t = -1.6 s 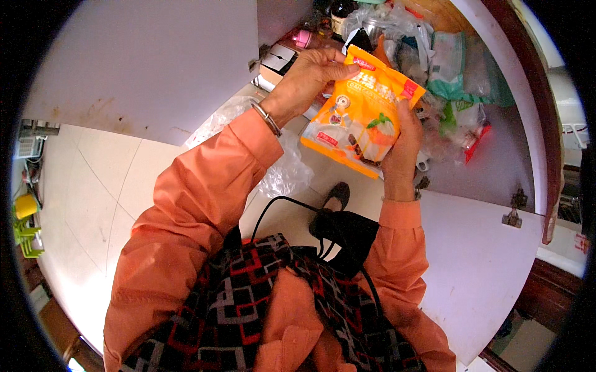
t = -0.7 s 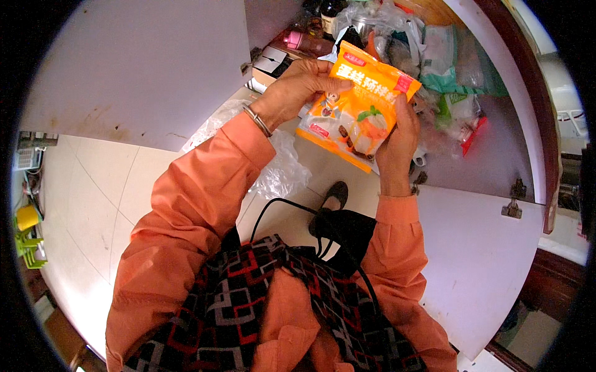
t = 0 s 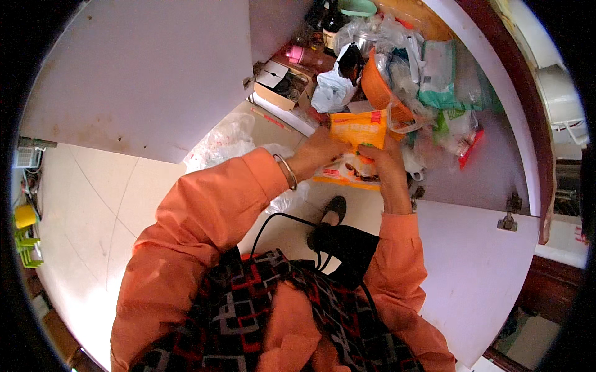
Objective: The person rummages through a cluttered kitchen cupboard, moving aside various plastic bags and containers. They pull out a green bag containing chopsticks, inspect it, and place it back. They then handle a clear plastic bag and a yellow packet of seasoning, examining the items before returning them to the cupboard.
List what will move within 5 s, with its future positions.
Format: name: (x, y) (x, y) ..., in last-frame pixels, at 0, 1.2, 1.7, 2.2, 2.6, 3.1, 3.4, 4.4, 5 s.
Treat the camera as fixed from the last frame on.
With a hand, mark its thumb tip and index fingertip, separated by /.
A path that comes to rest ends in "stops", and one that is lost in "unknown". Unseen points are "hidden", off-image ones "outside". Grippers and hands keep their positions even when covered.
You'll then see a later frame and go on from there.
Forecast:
yellow cake mix packet: (354, 149) (365, 123) (353, 151) (353, 167) (354, 168) (361, 165) (356, 79) (373, 101) (416, 137)
pale blue-grey plastic mailer bag: (336, 84) (336, 84) (334, 89) (332, 90) (323, 85) (345, 89) stops
left hand: (343, 143)/(337, 143) (352, 90)/(356, 103) (358, 141)/(348, 132) (362, 154)/(354, 140) (362, 158)/(353, 145) (366, 153)/(355, 140) (333, 70)/(344, 67) (315, 63)/(343, 70) (366, 102)/(388, 104)
right hand: (361, 147)/(363, 131) (366, 91)/(360, 93) (339, 73)/(339, 67) (340, 81)/(344, 72) (339, 78)/(339, 74) (346, 86)/(348, 86) (442, 91)/(397, 77) (432, 150)/(397, 122) (414, 153)/(417, 140)

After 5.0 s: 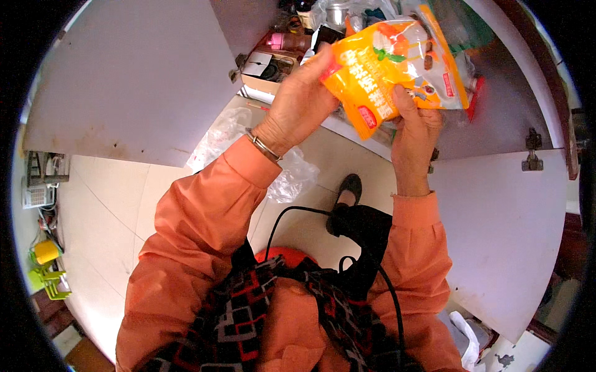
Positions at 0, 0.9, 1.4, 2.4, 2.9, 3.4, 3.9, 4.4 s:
yellow cake mix packet: (396, 71) (358, 114) (355, 112) (372, 96) (373, 99) (371, 99) (368, 100) (365, 101)
left hand: (325, 44)/(355, 45) (334, 45)/(348, 71) (327, 42)/(336, 72) (365, 106)/(365, 78) (369, 109)/(363, 85) (367, 108)/(366, 81) (365, 90)/(363, 80) (359, 88)/(360, 79)
right hand: (400, 90)/(401, 78) (399, 85)/(384, 78) (411, 81)/(388, 79) (424, 82)/(399, 74) (423, 82)/(397, 74) (421, 81)/(397, 76) (417, 81)/(396, 74) (423, 81)/(395, 72)

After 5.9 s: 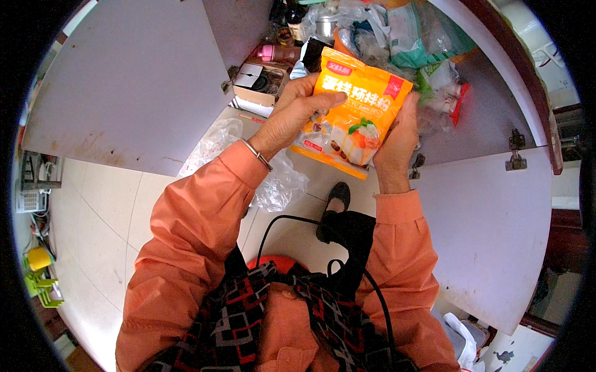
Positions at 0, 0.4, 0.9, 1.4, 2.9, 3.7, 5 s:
yellow cake mix packet: (353, 113) (352, 112) (369, 101) (379, 99) (326, 67) (325, 72) (333, 68)
pale blue-grey plastic mailer bag: (309, 57) (309, 57) (309, 57) (309, 57) (309, 57) (309, 57) (299, 78)
left hand: (342, 98)/(345, 90) (341, 95)/(347, 87) (311, 60)/(346, 88) (346, 117)/(349, 107) (365, 129)/(365, 135) (361, 122)/(364, 131) (323, 60)/(321, 57)
right hand: (414, 96)/(387, 80) (404, 93)/(382, 81) (404, 94)/(401, 84) (416, 94)/(412, 84) (340, 63)/(339, 62) (337, 66)/(338, 57) (342, 59)/(337, 58)

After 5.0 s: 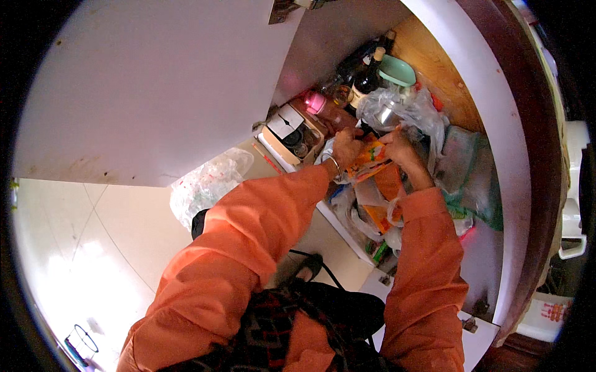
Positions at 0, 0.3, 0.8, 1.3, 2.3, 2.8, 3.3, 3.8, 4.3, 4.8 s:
yellow cake mix packet: (370, 160) (367, 154) (359, 162) (362, 156) (368, 142) stops
pale blue-grey plastic mailer bag: (333, 154) (328, 154) (336, 162) (339, 158) (348, 151) stops
clear plastic bag: (262, 213) (262, 213) (262, 213) (262, 213) (262, 213) (265, 221) (251, 267) (236, 251) (255, 263) (304, 280)
red-handled chopstick: (268, 160) (268, 160) (268, 160) (268, 160) (268, 160) (268, 160) (268, 160) (265, 157) (280, 193) (343, 229)
left hand: (364, 143)/(363, 136) (365, 140)/(364, 125) (358, 123)/(363, 117) (360, 117)/(364, 113) (286, 295)/(293, 285) (247, 281)/(249, 272) (263, 249)/(261, 232) (236, 244)/(242, 233) (267, 264)/(256, 244) (324, 249)/(331, 243)
right hand: (382, 152)/(378, 147) (373, 134)/(374, 134) (361, 147)/(357, 138) (363, 138)/(370, 138) (301, 211)/(310, 184) (274, 236)/(284, 224) (285, 243)/(282, 233) (275, 171)/(277, 165) (278, 205)/(277, 197) (329, 302)/(321, 298)

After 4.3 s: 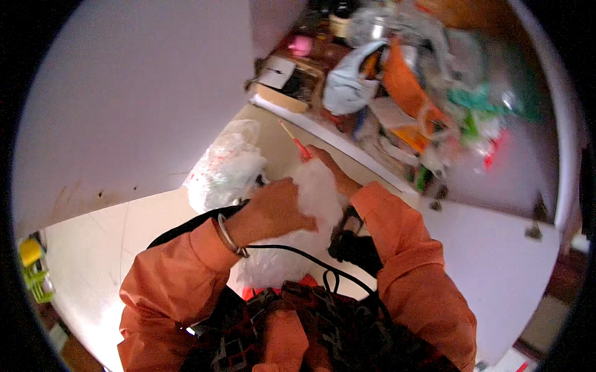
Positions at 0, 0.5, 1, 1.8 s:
clear plastic bag: (296, 228) (372, 257) (364, 223) (354, 231)
red-handled chopstick: (298, 144) (381, 157) (479, 182) (461, 222)
left hand: (310, 224)/(290, 206) (369, 183)/(374, 175) (362, 174)/(365, 160) (354, 186)/(372, 171)
right hand: (301, 160)/(297, 153) (391, 244)/(381, 242) (462, 194)/(458, 187) (451, 218)/(448, 220)

